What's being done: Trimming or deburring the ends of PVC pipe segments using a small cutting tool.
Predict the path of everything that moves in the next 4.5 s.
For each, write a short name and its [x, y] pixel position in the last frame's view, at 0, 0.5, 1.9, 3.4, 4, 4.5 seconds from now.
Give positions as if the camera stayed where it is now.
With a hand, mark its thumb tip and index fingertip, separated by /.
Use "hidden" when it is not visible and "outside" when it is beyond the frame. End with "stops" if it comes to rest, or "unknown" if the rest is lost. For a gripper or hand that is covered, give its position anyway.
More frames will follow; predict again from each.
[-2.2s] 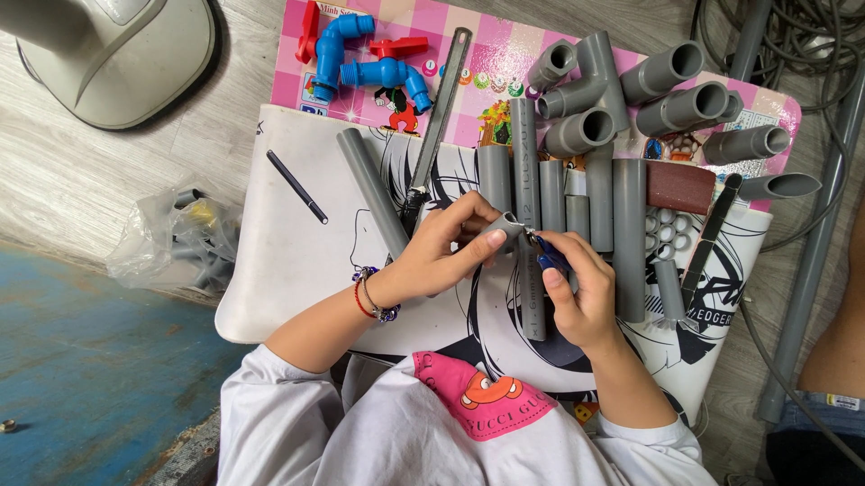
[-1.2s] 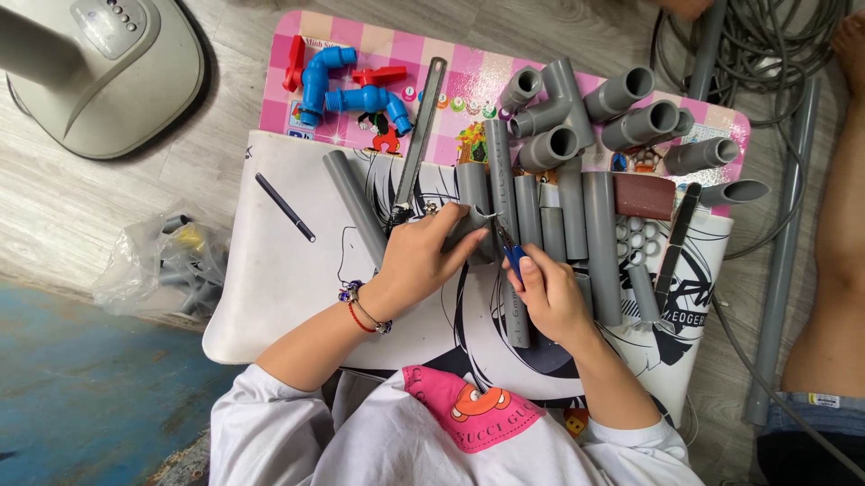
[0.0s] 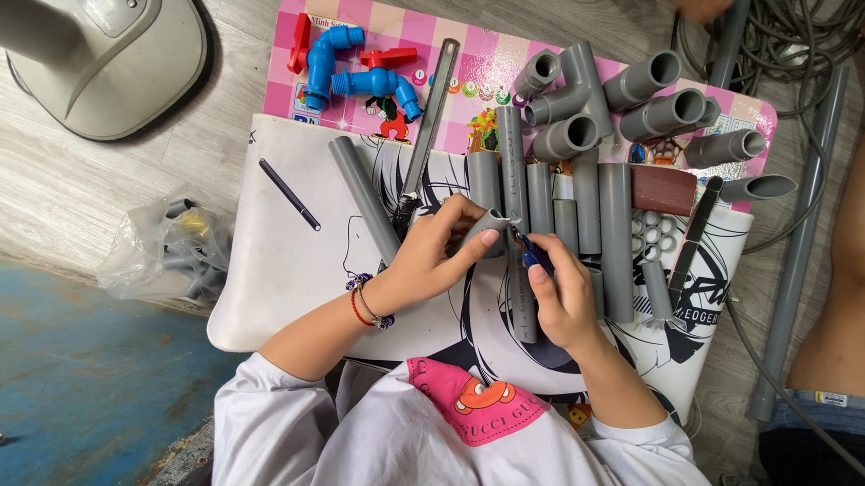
left hand: [492, 233]/[488, 225] [491, 231]/[483, 219] [494, 238]/[490, 229] [494, 229]/[479, 208] [487, 230]/[489, 231] [491, 230]/[491, 227]

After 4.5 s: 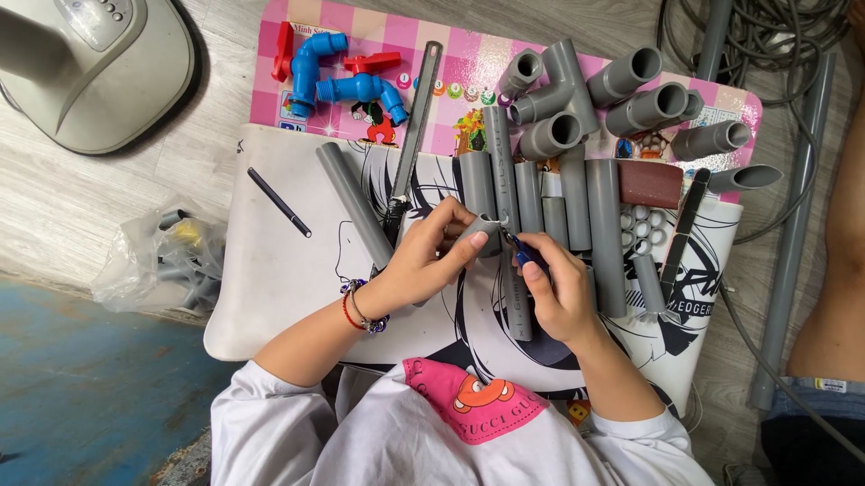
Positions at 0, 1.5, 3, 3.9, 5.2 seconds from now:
short gray PVC pipe segment: [476, 235] [474, 239] [456, 268] [463, 264] [462, 271]
blue-handled flush cutters: [524, 254] [526, 252] [527, 258] [559, 228] [551, 238]
left hand: [478, 234]/[477, 231] [480, 241]/[478, 233] [470, 229]/[495, 202] [477, 228]/[490, 198] [473, 231]/[504, 212]
right hand: [530, 260]/[513, 243] [528, 263]/[513, 234] [547, 249]/[509, 263] [588, 219]/[527, 223] [579, 227]/[518, 229]

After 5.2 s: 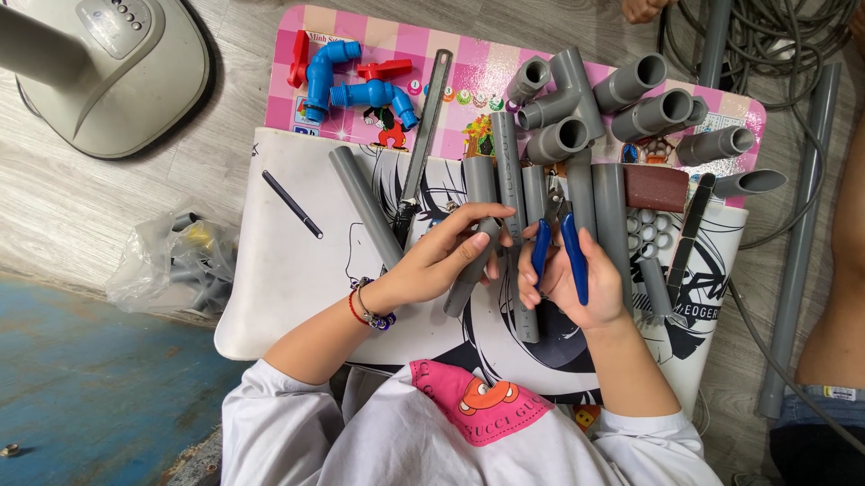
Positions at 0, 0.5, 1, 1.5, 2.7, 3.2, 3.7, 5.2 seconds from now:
short gray PVC pipe segment: [470, 270] [486, 271] [501, 265] [502, 258] [503, 259] [499, 265] [508, 271] [499, 269]
blue-handled flush cutters: [558, 239] [529, 274] [535, 280] [537, 280] [530, 276] [534, 275] [540, 264] [527, 259]
left hand: [481, 231]/[511, 213] [467, 238]/[470, 228] [477, 250]/[491, 226] [478, 242]/[480, 218] [492, 260]/[483, 237] [486, 255]/[483, 235] [492, 234]/[489, 223] [485, 223]/[487, 232]
right hand: [585, 228]/[525, 231] [493, 311]/[501, 265] [491, 281]/[520, 259] [495, 274]/[526, 258] [497, 268]/[515, 249] [506, 286]/[512, 251] [524, 300]/[508, 281] [509, 290]/[496, 262]

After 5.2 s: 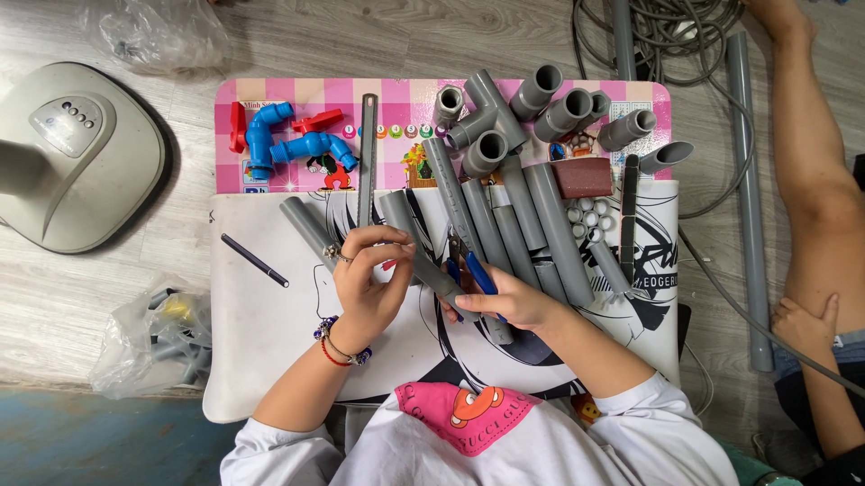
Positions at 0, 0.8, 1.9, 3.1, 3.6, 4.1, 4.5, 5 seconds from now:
short gray PVC pipe segment: [439, 283] [439, 268] [451, 259] [450, 265] [453, 264] [453, 263] [450, 270] [451, 271]
blue-handled flush cutters: [469, 269] [473, 261] [486, 252] [482, 257] [487, 257] [486, 255] [480, 260] [481, 261]
left hand: [412, 245]/[412, 253] [400, 251]/[400, 243] [357, 164]/[332, 116] [417, 233]/[405, 226] [421, 228]/[412, 219] [415, 224]/[424, 210] [405, 224]/[438, 216] [398, 220]/[428, 226]
right hand: [458, 301]/[442, 278] [458, 294]/[443, 257] [472, 274]/[459, 253] [478, 272]/[463, 276] [480, 274]/[464, 276] [480, 275]/[453, 272] [477, 279]/[447, 278] [478, 281]/[448, 264]

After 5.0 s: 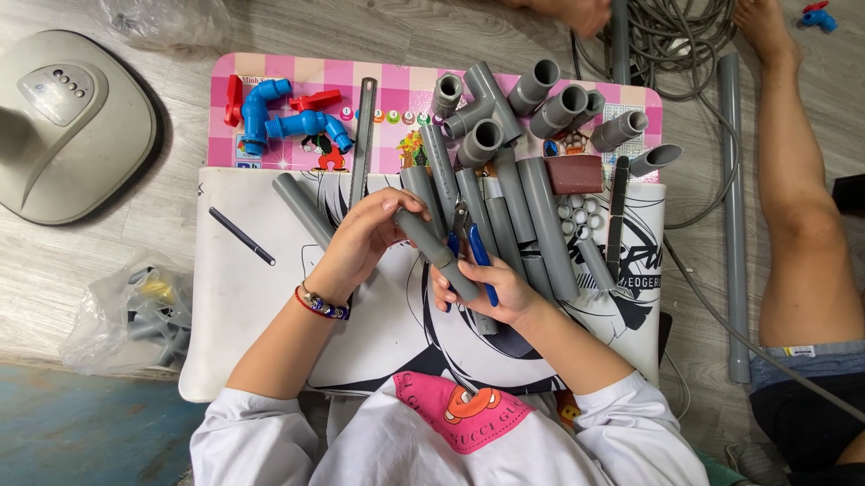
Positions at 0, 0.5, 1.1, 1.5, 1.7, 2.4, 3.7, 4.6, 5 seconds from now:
short gray PVC pipe segment: [438, 254] [446, 253] [448, 249] [432, 251] [426, 256] [422, 257] [425, 265] [418, 269] [416, 264]
blue-handled flush cutters: [469, 246] [479, 240] [481, 238] [465, 251] [472, 249] [458, 269] [458, 274] [476, 243] [480, 238]
left hand: [389, 199]/[418, 207] [395, 211]/[426, 210] [394, 212]/[431, 197] [442, 242]/[427, 188] [427, 237]/[409, 182] [398, 204]/[417, 213] [411, 222]/[424, 220] [434, 249]/[427, 223] [432, 240]/[427, 214]
right hand: [464, 265]/[436, 246] [475, 262]/[445, 236] [477, 260]/[443, 240] [460, 264]/[436, 261] [473, 266]/[452, 254] [433, 301]/[443, 284] [436, 307]/[429, 272] [454, 255]/[482, 206] [461, 246]/[483, 207]

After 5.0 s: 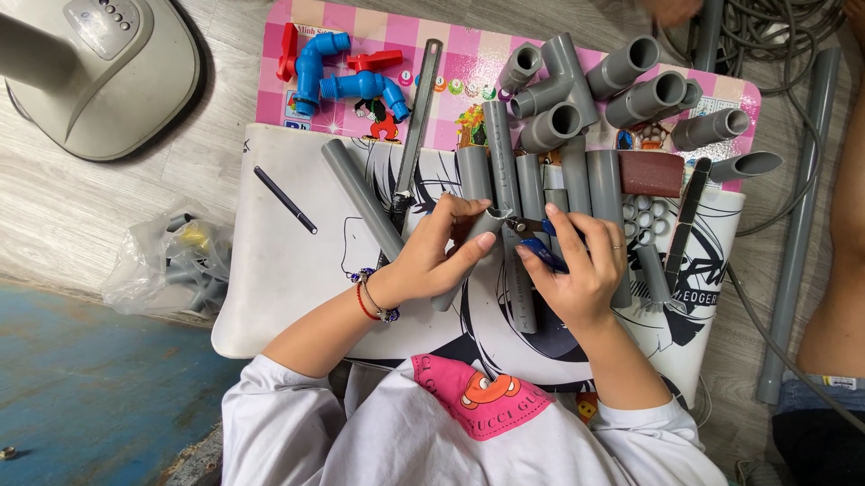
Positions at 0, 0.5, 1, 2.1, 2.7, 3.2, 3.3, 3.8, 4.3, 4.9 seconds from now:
short gray PVC pipe segment: [466, 258] [464, 268] [463, 265] [457, 259] [457, 257] [465, 265] [466, 260] [472, 244] [476, 234] [476, 223]
blue-handled flush cutters: [541, 239] [582, 211] [563, 242] [561, 237] [558, 237] [601, 208] [618, 213] [537, 251] [533, 251] [523, 246]
left hand: [488, 234]/[486, 204] [483, 233]/[489, 208] [491, 245]/[495, 214] [487, 237]/[490, 211] [493, 240]/[499, 215] [494, 248]/[499, 222] [491, 243]/[499, 215] [494, 251]/[512, 229] [486, 245]/[482, 225] [490, 228]/[484, 211]
right hand: [518, 244]/[550, 204] [561, 219]/[588, 181] [533, 255]/[568, 201] [533, 243]/[563, 198] [535, 246]/[552, 201] [584, 214]/[604, 167] [605, 219]/[617, 169] [544, 260]/[514, 235] [533, 258]/[515, 226] [531, 254]/[506, 240]

